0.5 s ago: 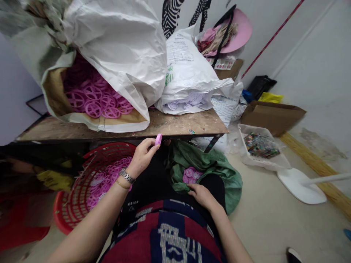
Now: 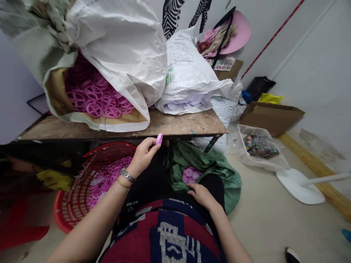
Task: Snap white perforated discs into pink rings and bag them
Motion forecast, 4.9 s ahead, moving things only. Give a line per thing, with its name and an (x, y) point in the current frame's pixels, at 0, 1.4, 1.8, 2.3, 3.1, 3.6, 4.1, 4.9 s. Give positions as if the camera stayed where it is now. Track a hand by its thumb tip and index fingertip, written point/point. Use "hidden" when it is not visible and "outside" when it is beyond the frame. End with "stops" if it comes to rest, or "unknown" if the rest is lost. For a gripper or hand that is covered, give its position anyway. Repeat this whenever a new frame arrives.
pink plastic ring with cross spokes: (160, 140) (163, 138) (162, 138) (163, 138) (166, 139) (163, 136) (160, 134) (164, 128)
left hand: (159, 145)/(160, 146) (162, 144)/(164, 145) (163, 144)/(164, 145) (163, 143)/(164, 145) (164, 139)/(164, 142) (161, 135)/(162, 140) (158, 133)/(159, 138) (162, 128)/(164, 130)
right hand: (189, 192)/(186, 185) (189, 191)/(185, 184) (189, 191)/(185, 184) (189, 190)/(185, 184) (188, 123)/(184, 122) (176, 107)/(175, 108) (174, 106)/(174, 107) (170, 125)/(172, 127)

